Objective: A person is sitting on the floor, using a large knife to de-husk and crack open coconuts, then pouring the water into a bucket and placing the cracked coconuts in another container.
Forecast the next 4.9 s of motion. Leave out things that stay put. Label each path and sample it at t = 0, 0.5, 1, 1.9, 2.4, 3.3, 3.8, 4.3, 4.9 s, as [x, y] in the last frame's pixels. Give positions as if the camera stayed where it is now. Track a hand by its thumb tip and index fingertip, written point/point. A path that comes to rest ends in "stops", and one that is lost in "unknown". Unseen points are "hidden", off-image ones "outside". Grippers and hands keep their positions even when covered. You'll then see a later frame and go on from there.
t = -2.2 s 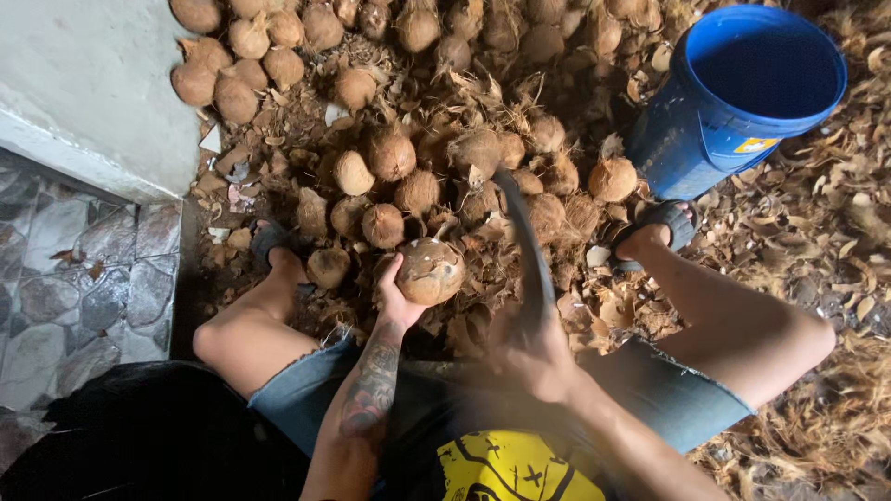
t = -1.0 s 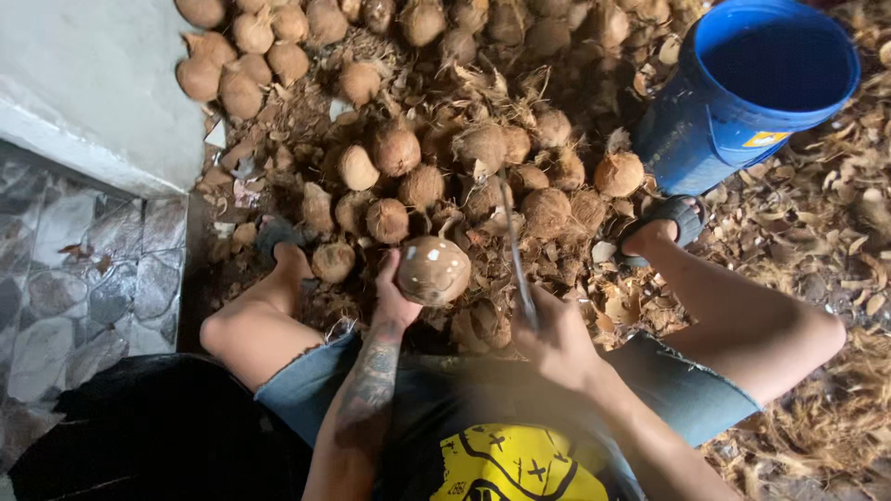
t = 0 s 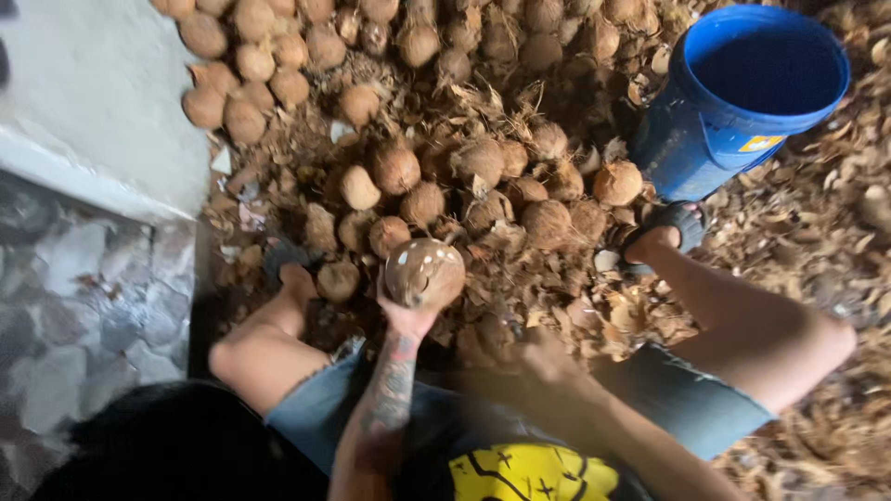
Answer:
large curved knife: [512, 320] [475, 304] [470, 272] [499, 327] [523, 270] [512, 273] [511, 327] [489, 324] [528, 249]
left hand: [384, 268]/[418, 252] [402, 262]/[425, 262] [388, 270]/[419, 259] [395, 271]/[414, 267] [393, 264]/[429, 260] [401, 270]/[423, 265] [408, 265]/[423, 264] [412, 261]/[430, 265] [396, 263]/[411, 259]
right hand: [503, 370]/[507, 372] [484, 373]/[490, 359] [470, 365]/[472, 380] [512, 387]/[511, 372] [518, 344]/[521, 354] [499, 333]/[503, 333] [501, 356]/[508, 360] [514, 360]/[516, 359] [494, 336]/[497, 340]

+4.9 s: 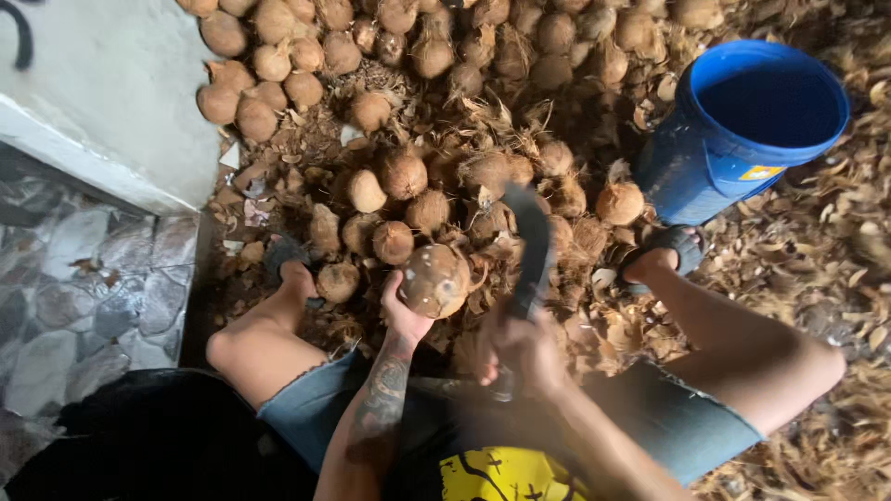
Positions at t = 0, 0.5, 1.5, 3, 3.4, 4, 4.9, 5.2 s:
large curved knife: [533, 262] [510, 307] [556, 270] [514, 282] [486, 311] [496, 266] [482, 322] [508, 293]
left hand: [399, 267]/[414, 264] [404, 275]/[415, 271] [404, 275]/[433, 266] [396, 259]/[417, 256] [398, 272]/[433, 267] [390, 275]/[429, 260] [403, 266]/[422, 266] [393, 268]/[412, 263]
right hand: [494, 345]/[497, 349] [498, 359]/[506, 353] [500, 366]/[502, 374] [514, 354]/[521, 358] [500, 363]/[494, 361] [481, 359]/[484, 348] [500, 364]/[499, 344] [500, 362]/[513, 370]

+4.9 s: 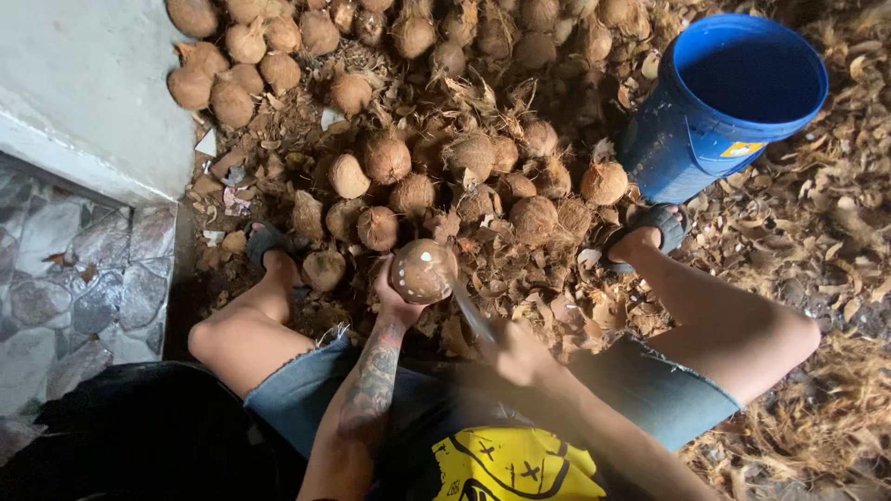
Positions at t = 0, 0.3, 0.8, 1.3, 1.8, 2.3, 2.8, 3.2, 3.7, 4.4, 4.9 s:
large curved knife: [471, 313] [495, 283] [465, 300] [474, 301] [453, 307] [491, 319] [522, 272] [502, 330] [467, 323] [499, 283] [456, 312]
coconut with white chipped spots: [422, 271] [416, 269] [426, 270] [422, 277] [405, 269] [425, 276] [422, 281] [407, 281] [420, 287] [418, 291] [412, 283]
left hand: [391, 260]/[410, 259] [380, 261]/[400, 256] [390, 265]/[429, 254] [387, 268]/[424, 268] [373, 262]/[406, 251] [403, 257]/[408, 265] [390, 257]/[410, 261] [371, 261]/[426, 258] [398, 264]/[420, 270] [389, 266]/[408, 266] [376, 276]/[420, 264]
right hand: [489, 353]/[488, 334] [487, 352]/[501, 359] [467, 345]/[464, 378] [480, 351]/[471, 345] [458, 370]/[464, 383] [500, 368]/[504, 365] [511, 341]/[522, 318] [497, 352]/[503, 356] [492, 363]/[498, 363] [515, 360]/[518, 353] [453, 340]/[453, 362]

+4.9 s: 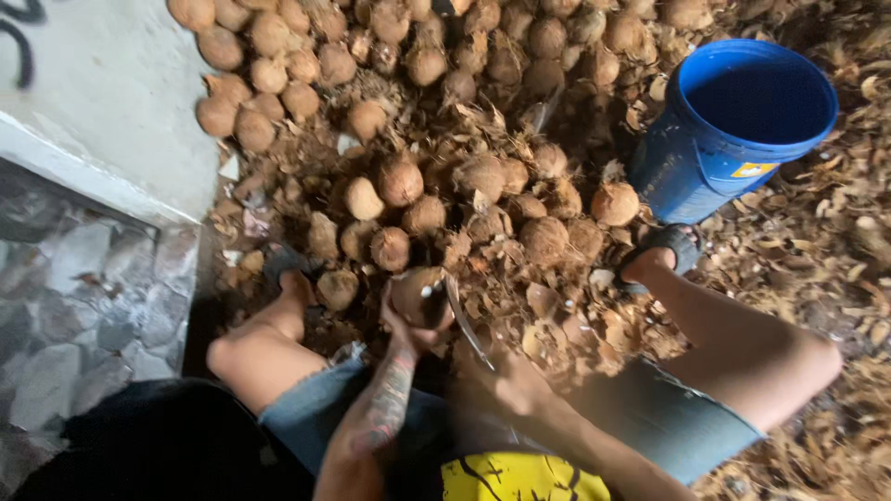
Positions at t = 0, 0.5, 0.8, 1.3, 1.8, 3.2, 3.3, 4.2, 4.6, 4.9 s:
large curved knife: [465, 326] [483, 330] [485, 308] [473, 330] [457, 364] [511, 281] [505, 293] [494, 316] [495, 334] [523, 283]
coconut with white chipped spots: [422, 296] [408, 288] [409, 282] [435, 300] [428, 282] [433, 301] [441, 305] [424, 298] [428, 292] [442, 295]
left hand: [386, 289]/[430, 278] [371, 289]/[400, 271] [368, 277]/[410, 258] [423, 248]/[426, 281] [400, 279]/[418, 275] [410, 276]/[424, 284] [417, 279]/[437, 279] [396, 276]/[413, 277] [396, 275]/[417, 273] [410, 255]/[432, 254]
right hand: [462, 353]/[462, 376] [481, 384]/[484, 383] [496, 370]/[492, 378] [514, 395]/[525, 380] [493, 389]/[500, 371] [511, 355]/[521, 349] [509, 369]/[514, 343] [495, 368]/[503, 363] [502, 370]/[507, 364] [514, 345]/[520, 358]

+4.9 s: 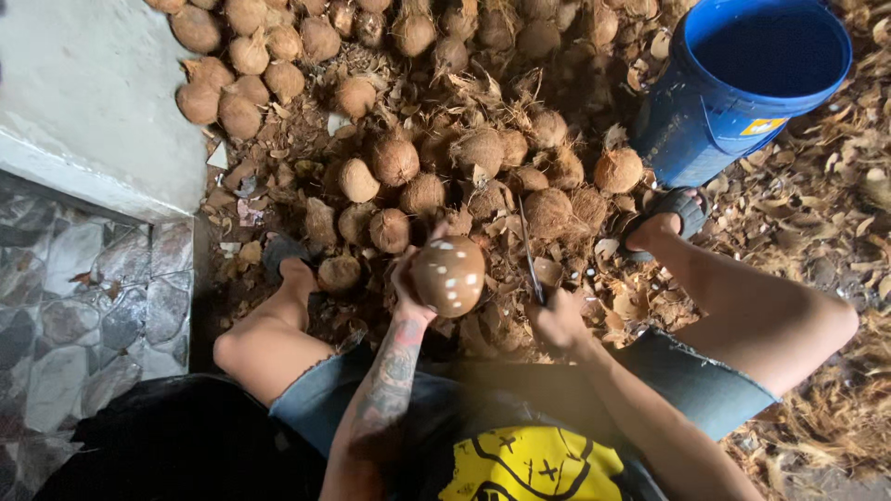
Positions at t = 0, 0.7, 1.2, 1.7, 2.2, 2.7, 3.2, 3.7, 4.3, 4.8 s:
large curved knife: [529, 257] [518, 284] [488, 299] [498, 251] [467, 239] [470, 237] hidden hidden hidden hidden
coconut with white chipped spots: [447, 276] [434, 282] [443, 285] [425, 269] [428, 277] [430, 277] [323, 266] [165, 434] [272, 458] [263, 457]
left hand: [411, 238]/[434, 234] [410, 261]/[413, 266] [420, 262]/[437, 268] [398, 260]/[415, 259] [400, 267]/[415, 266] [403, 266]/[415, 265] [298, 264]/[312, 255] [78, 455]/[145, 412] [223, 491]/[255, 455] [217, 493]/[242, 460]
right hand: [524, 320]/[530, 333] [529, 343]/[538, 345] [512, 363]/[516, 355] [501, 327]/[513, 319] [495, 293]/[497, 262] [501, 287]/[505, 272] [337, 313]/[325, 237] [176, 459]/[157, 398] [264, 458]/[260, 438] [268, 457]/[243, 448]

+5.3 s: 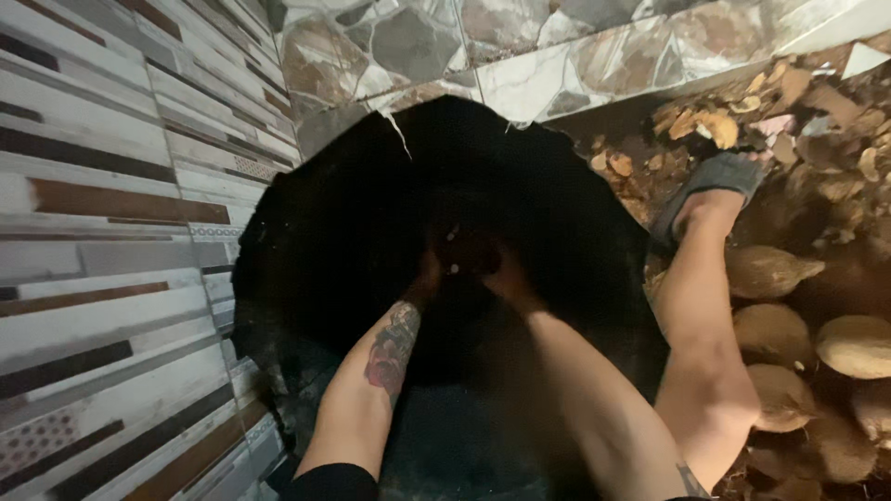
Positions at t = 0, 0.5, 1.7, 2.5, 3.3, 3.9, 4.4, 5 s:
round brown fibrous coconut: [778, 398] [778, 398] [778, 398] [780, 394] outside outside outside outside
left hand: [466, 236]/[458, 225] [437, 221]/[432, 199] [807, 455]/[763, 408] [814, 406]/[767, 354] outside outside outside outside
right hand: [475, 276]/[478, 241] [491, 273]/[499, 233] outside outside outside outside outside outside

